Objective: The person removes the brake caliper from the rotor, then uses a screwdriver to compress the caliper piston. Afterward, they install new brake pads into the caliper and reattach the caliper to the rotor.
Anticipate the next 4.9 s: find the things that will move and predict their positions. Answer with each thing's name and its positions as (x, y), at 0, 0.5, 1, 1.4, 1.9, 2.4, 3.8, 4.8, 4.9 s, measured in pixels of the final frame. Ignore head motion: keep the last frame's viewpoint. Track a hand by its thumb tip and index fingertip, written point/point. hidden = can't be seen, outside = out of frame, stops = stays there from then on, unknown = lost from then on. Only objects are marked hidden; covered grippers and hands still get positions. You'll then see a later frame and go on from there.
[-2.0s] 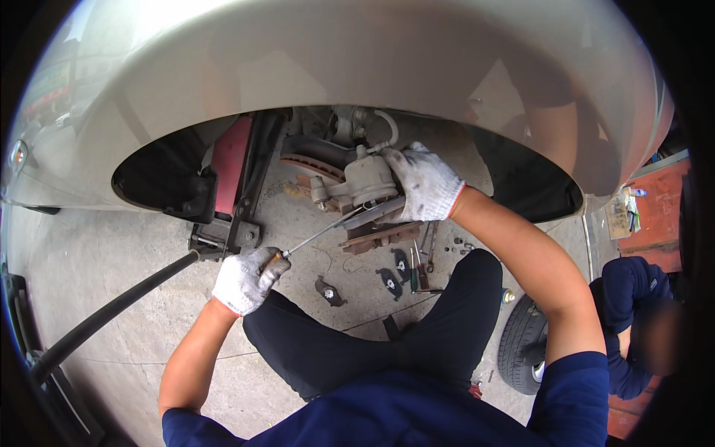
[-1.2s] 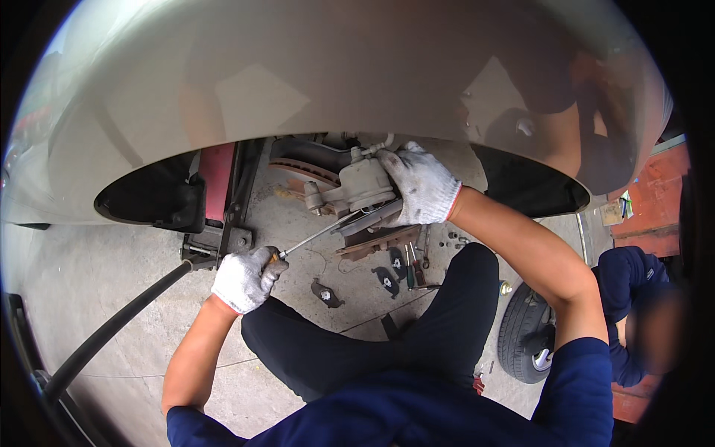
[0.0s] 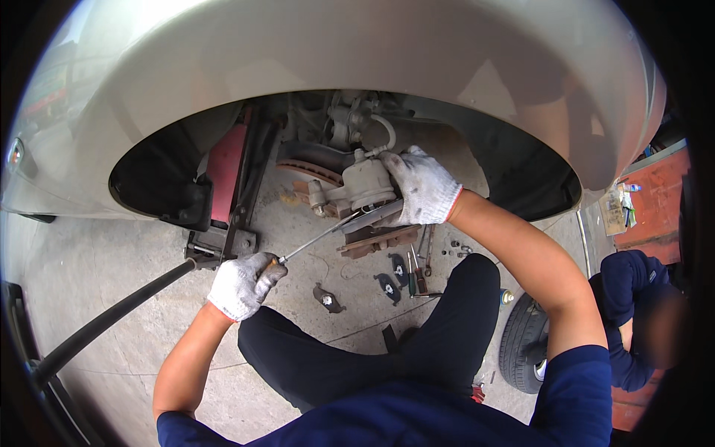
orange-handled screwdriver: (292, 255) (294, 251) (292, 251) (280, 254) (327, 279) (344, 266) stops
left hand: (285, 272)/(274, 266) (284, 269)/(273, 263) (286, 265)/(271, 264) (275, 274)/(262, 271) (321, 281)/(314, 280) (338, 237)/(329, 219) (347, 241)/(351, 221) (348, 236)/(353, 215) (349, 235)/(353, 214)
right hand: (384, 220)/(381, 153) (384, 222)/(382, 153) (387, 219)/(383, 154) (384, 222)/(383, 156) (380, 217)/(379, 152) (385, 215)/(385, 158) (406, 217)/(400, 182) (416, 210)/(402, 195) (416, 210)/(402, 197)

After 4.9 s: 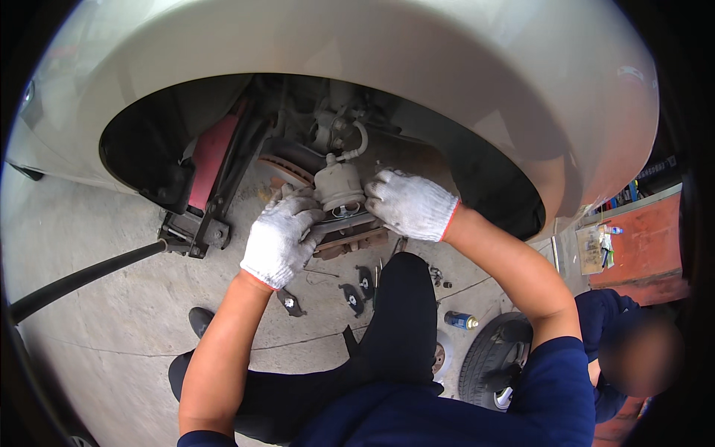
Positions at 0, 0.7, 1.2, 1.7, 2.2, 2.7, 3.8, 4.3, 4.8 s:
grey metal brake caliper: (341, 196) (336, 196) (336, 198) (335, 200) (332, 217) (331, 249) (333, 199) (335, 198) (334, 206)
dark brake pad with spring clip: (346, 222) (339, 223) (341, 221) (338, 223) (333, 229) hidden (336, 221) stops
left hand: (316, 234)/(321, 214) (320, 233)/(318, 215) (325, 233)/(306, 189) (317, 237)/(311, 173) (311, 237)/(319, 191) (314, 232)/(328, 180) (320, 226)/(324, 154) (326, 226)/(326, 156) (322, 229)/(325, 178)
right hand: (385, 219)/(373, 205) (378, 229)/(371, 211) (373, 227)/(359, 173) (368, 224)/(347, 165) (354, 236)/(343, 177) (356, 244)/(344, 179) (363, 230)/(345, 176) (367, 233)/(375, 218) (363, 234)/(364, 213)

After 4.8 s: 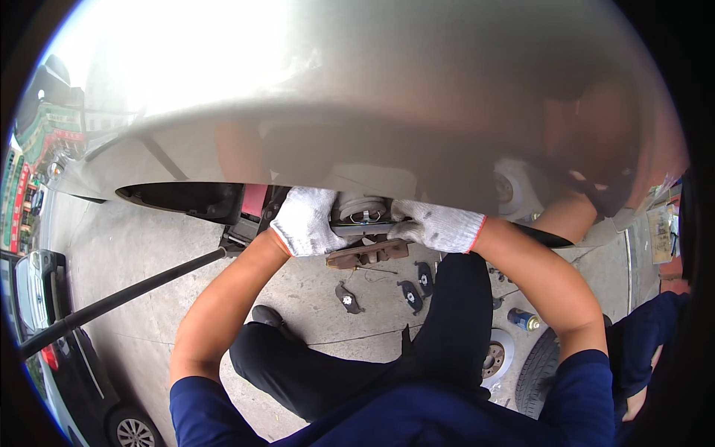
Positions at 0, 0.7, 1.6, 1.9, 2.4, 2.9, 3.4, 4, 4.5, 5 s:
orange-handled screwdriver: (364, 267) (364, 267) (364, 267) (364, 267) (379, 263) (393, 258) (471, 240) (462, 242) (461, 254) (465, 249)
dark brake pad with spring clip: (364, 229) (367, 231) (376, 223) (376, 219) (381, 221) (376, 223) (372, 223) (371, 223) (364, 230) (364, 232)
left hand: (354, 235)/(352, 183) (357, 233)/(359, 199) (371, 232)/(373, 166) (370, 225)/(378, 182) (364, 224)/(384, 183) (363, 223)/(373, 188) (363, 227)/(377, 185) (363, 225)/(377, 182) (346, 236)/(376, 198) (343, 239)/(377, 197)
right hand: (394, 239)/(395, 216) (394, 235)/(390, 217) (409, 222)/(408, 210) (449, 189)/(449, 181) (353, 266)/(358, 263) (395, 248)/(397, 249) (494, 264)/(493, 229) (502, 262)/(497, 234) (488, 267)/(477, 248) (492, 269)/(484, 252)

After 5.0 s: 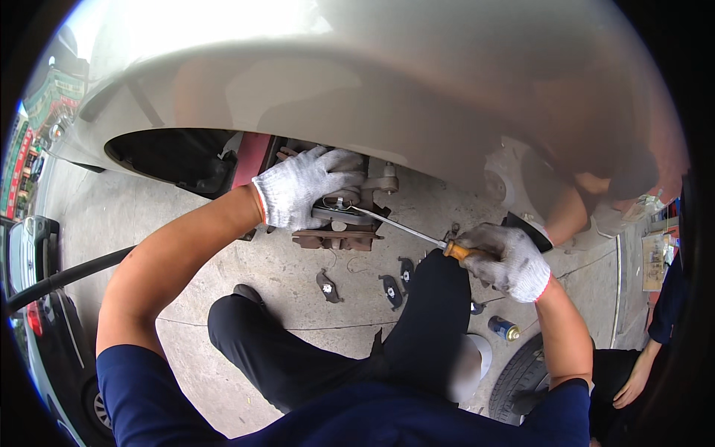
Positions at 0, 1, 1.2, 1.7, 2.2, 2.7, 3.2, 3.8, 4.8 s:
orange-handled screwdriver: (439, 242) (434, 241) (437, 241) (437, 241) (436, 241) (437, 236) (437, 224) (444, 250) (436, 247)
grey metal brake caliper: (343, 194) (339, 209) (342, 198) (343, 191) (345, 201) (342, 211) (345, 214) (345, 193) (341, 207)
left hand: (321, 222)/(358, 183) (322, 222)/(348, 200) (326, 218)/(355, 188) (324, 222)/(358, 184) (330, 226)/(359, 193) (337, 233)/(363, 202) (337, 237)/(359, 207) (338, 214)/(351, 182) (338, 237)/(362, 211)
right hand: (469, 268)/(463, 251) (460, 267)/(455, 246) (465, 271)/(461, 251) (464, 262)/(460, 245) (465, 268)/(459, 250) (471, 257)/(463, 242) (473, 258)/(462, 239) (476, 282)/(475, 245) (468, 279)/(459, 254)

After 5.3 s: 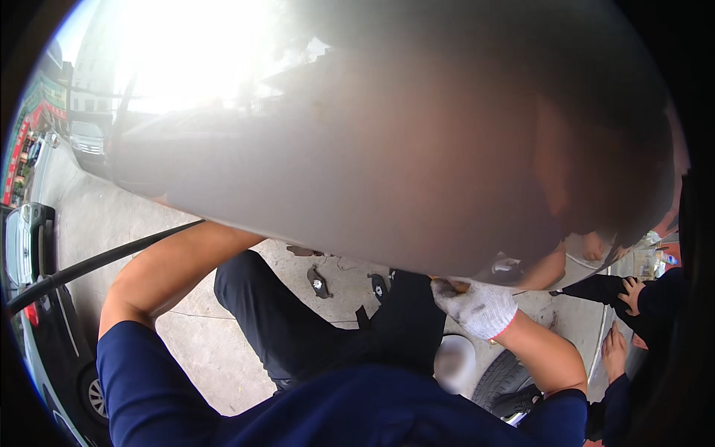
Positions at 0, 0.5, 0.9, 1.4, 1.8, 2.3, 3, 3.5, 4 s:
orange-handled screwdriver: (440, 280) (421, 251) (418, 251) (421, 250) (424, 250) (423, 258) (421, 239) (373, 252) (317, 274)
grey metal brake caliper: (306, 250) (335, 212) (331, 219) (314, 248) (338, 209) (318, 240) (329, 220) (329, 204) (335, 199)
left hand: (326, 246)/(347, 221) (331, 231)/(346, 205) (334, 233)/(350, 208) (334, 226)/(349, 204) (338, 222)/(353, 200) (318, 238)/(338, 220) (324, 229)/(341, 210) (324, 228)/(342, 197) (331, 220)/(347, 181)
right hand: (442, 288)/(439, 275) (446, 286)/(447, 266) (453, 273)/(444, 266) (461, 271)/(448, 266) (446, 277)/(445, 260) (457, 263)/(442, 253) (451, 250)/(439, 242) (372, 260)/(377, 262) (363, 217)/(388, 173)

